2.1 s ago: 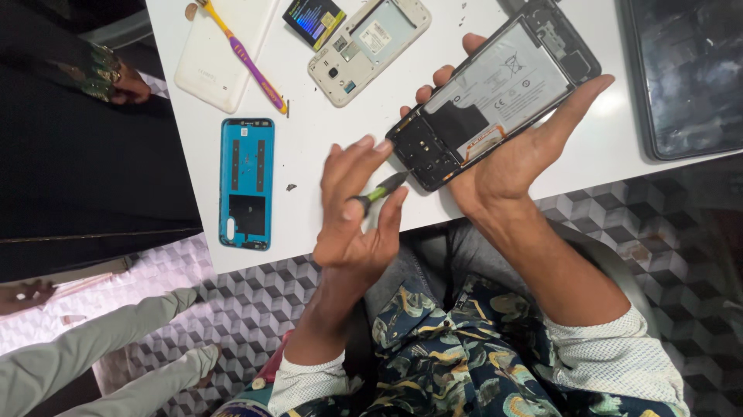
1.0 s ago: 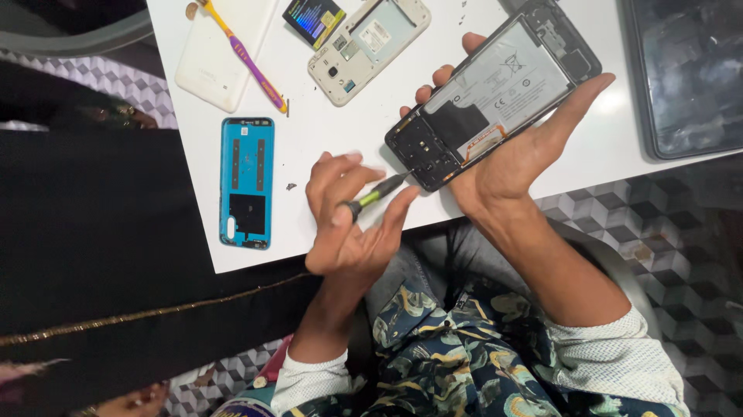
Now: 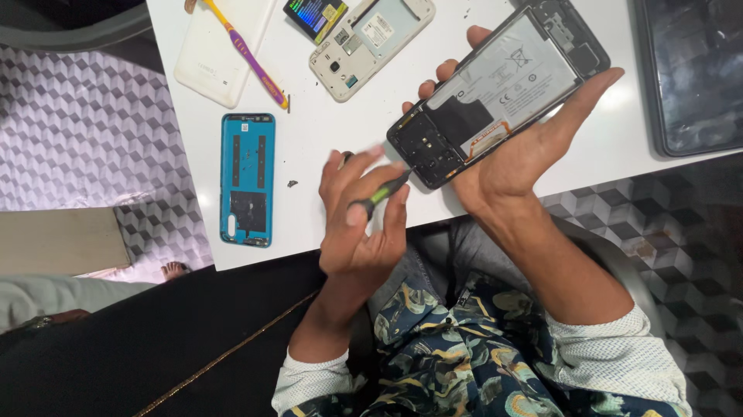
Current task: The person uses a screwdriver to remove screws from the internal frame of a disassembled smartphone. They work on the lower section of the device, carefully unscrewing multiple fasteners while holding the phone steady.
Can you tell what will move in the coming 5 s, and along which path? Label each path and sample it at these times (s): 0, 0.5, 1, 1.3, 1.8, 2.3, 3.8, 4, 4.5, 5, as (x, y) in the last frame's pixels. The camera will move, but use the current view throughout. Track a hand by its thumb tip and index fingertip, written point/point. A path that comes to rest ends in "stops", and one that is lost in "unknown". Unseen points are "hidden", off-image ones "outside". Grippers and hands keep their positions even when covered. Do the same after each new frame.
opened black smartphone with exposed battery: (498, 90) (498, 92) (497, 92) (498, 90) (496, 90) (496, 91) (486, 85) (488, 85) (479, 84) (474, 92)
green and black screwdriver: (383, 192) (368, 193) (364, 180) (399, 171) (420, 171) (408, 168) (224, 132) (212, 138) (300, 180) (340, 176)
left hand: (403, 181)/(351, 202) (400, 175)/(338, 204) (388, 182)/(375, 152) (406, 180)/(403, 163) (413, 184)/(407, 175) (409, 179)/(400, 167) (231, 136)/(228, 146) (222, 138)/(227, 145) (320, 185)/(317, 160) (358, 186)/(293, 169)
right hand: (636, 80)/(472, 50) (638, 79)/(472, 49) (637, 80)/(475, 47) (639, 81)/(471, 55) (635, 79)/(466, 57) (633, 85)/(464, 62) (605, 81)/(474, 54) (603, 90)/(477, 56) (602, 80)/(475, 16) (605, 89)/(462, 30)

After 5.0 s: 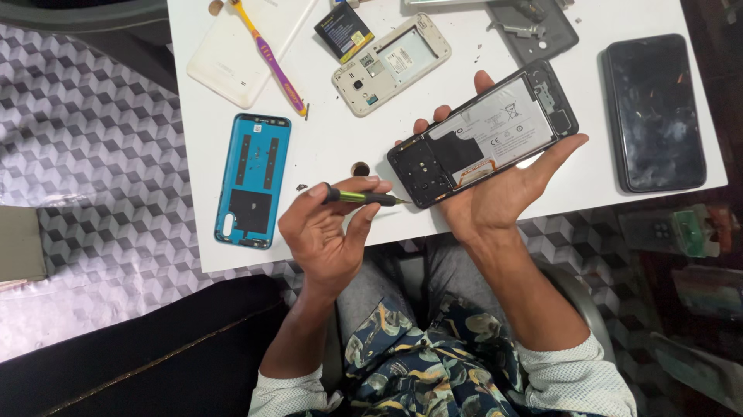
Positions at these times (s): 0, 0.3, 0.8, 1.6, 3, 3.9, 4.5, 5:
opened black smartphone with exposed battery: (483, 136) (482, 133) (485, 131) (488, 130) (491, 130) (493, 128) (497, 128) (499, 126)
green and black screwdriver: (361, 197) (378, 204) (378, 206) (396, 205) (398, 210) (430, 219) (406, 213) (419, 213)
left hand: (373, 207)/(322, 186) (388, 215)/(347, 202) (389, 215)/(350, 203) (418, 207)/(370, 204) (425, 205)/(378, 215) (429, 227)/(430, 222) (431, 203)/(392, 218) (425, 211)/(416, 213)
right hand: (592, 147)/(478, 82) (592, 140)/(477, 85) (594, 137)/(478, 84) (595, 137)/(482, 89) (594, 137)/(479, 87) (593, 138)/(485, 87) (599, 135)/(487, 85) (602, 132)/(486, 83)

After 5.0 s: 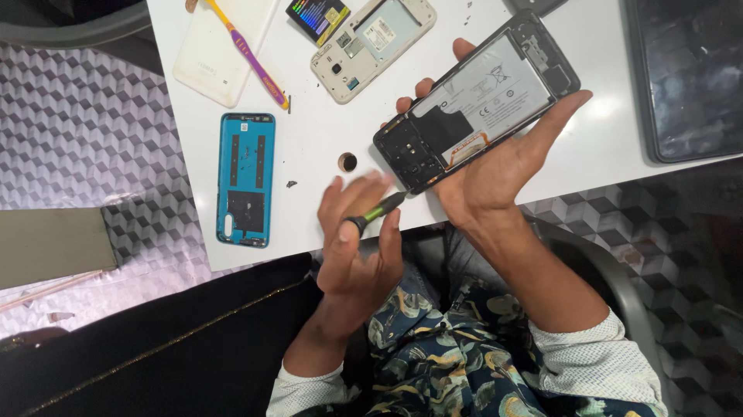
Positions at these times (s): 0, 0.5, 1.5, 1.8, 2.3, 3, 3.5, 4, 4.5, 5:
green and black screwdriver: (378, 211) (365, 210) (378, 204) (394, 199) (405, 188) (403, 187) (297, 164) (218, 137) (214, 135) (223, 168)
left hand: (398, 204)/(357, 217) (400, 191)/(329, 219) (408, 202)/(397, 190) (409, 202)/(401, 182) (412, 198)/(401, 182) (415, 199)/(402, 182) (323, 173)/(315, 167) (230, 147)/(226, 159) (226, 137)/(221, 158) (249, 146)/(250, 149)
right hand: (598, 99)/(460, 53) (597, 98)/(460, 51) (589, 101)/(454, 56) (592, 104)/(460, 55) (592, 104)/(452, 58) (596, 105)/(453, 64) (600, 105)/(462, 54) (585, 112)/(450, 61) (587, 111)/(452, 61) (588, 107)/(461, 51)

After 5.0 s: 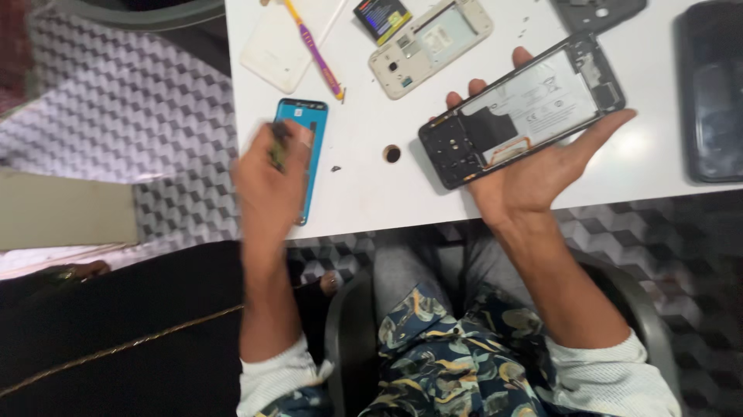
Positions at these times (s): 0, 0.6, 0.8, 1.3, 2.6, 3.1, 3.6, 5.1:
opened black smartphone with exposed battery: (521, 111) (510, 116) (482, 129) (475, 138) (476, 140) (479, 141) (481, 143) (485, 136)
green and black screwdriver: (279, 148) (382, 168) (356, 155) (365, 142) (364, 176) (396, 194) (392, 183) (413, 186)
left hand: (306, 130)/(305, 134) (419, 163)/(418, 145) (393, 148)/(397, 131) (383, 142)/(372, 104) (377, 171)/(341, 187) (412, 188)/(374, 189) (417, 183)/(366, 186) (424, 178)/(400, 180)
right hand: (640, 122)/(518, 60) (626, 147)/(530, 51) (651, 153)/(534, 61) (590, 95)/(526, 112) (609, 86)/(528, 114) (606, 91)/(528, 114) (612, 88)/(532, 114) (615, 87)/(532, 113)

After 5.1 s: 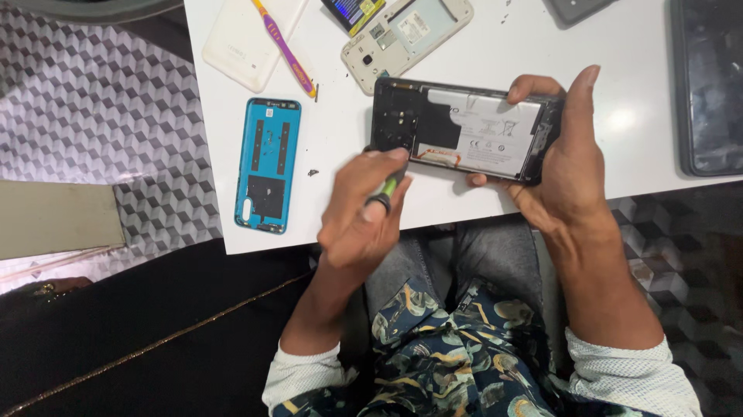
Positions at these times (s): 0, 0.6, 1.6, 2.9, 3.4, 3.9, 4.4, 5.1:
green and black screwdriver: (389, 188) (379, 181) (369, 178) (357, 182) (352, 187) (365, 184) (397, 164) (395, 154)
left hand: (403, 177)/(371, 184) (394, 173)/(350, 177) (387, 173)/(340, 189) (382, 172)/(316, 199) (378, 177)/(313, 202) (390, 176)/(348, 129) (409, 164)/(398, 144) (408, 154)/(395, 140)
right hand: (601, 73)/(514, 103) (601, 68)/(514, 98) (605, 68)/(518, 99) (608, 73)/(521, 104) (609, 72)/(522, 104) (618, 70)/(523, 104) (601, 81)/(515, 107) (602, 85)/(515, 106)

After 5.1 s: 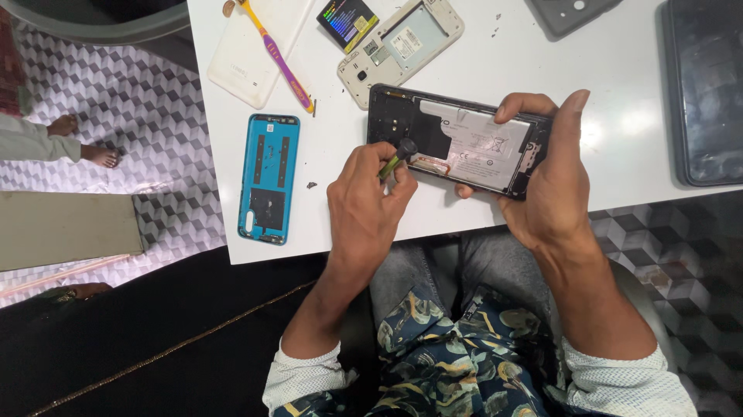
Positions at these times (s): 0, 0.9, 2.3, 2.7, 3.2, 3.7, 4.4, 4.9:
opened black smartphone with exposed battery: (460, 141) (459, 140) (466, 139) (468, 139) (461, 134) (462, 134) (447, 154) (432, 166)
green and black screwdriver: (390, 166) (388, 163) (406, 169) (265, 148) (259, 139) (254, 136) (284, 177) (334, 177)
left hand: (402, 166)/(390, 152) (403, 164)/(391, 152) (412, 167)/(398, 158) (283, 151)/(279, 147) (267, 145)/(267, 151) (270, 144)/(266, 151) (301, 168)/(302, 150) (349, 174)/(362, 174)
right hand: (588, 96)/(503, 118) (585, 100)/(503, 120) (594, 99)/(507, 119) (594, 103)/(509, 123) (590, 93)/(505, 122) (594, 93)/(507, 123) (567, 89)/(495, 123) (542, 65)/(467, 118)

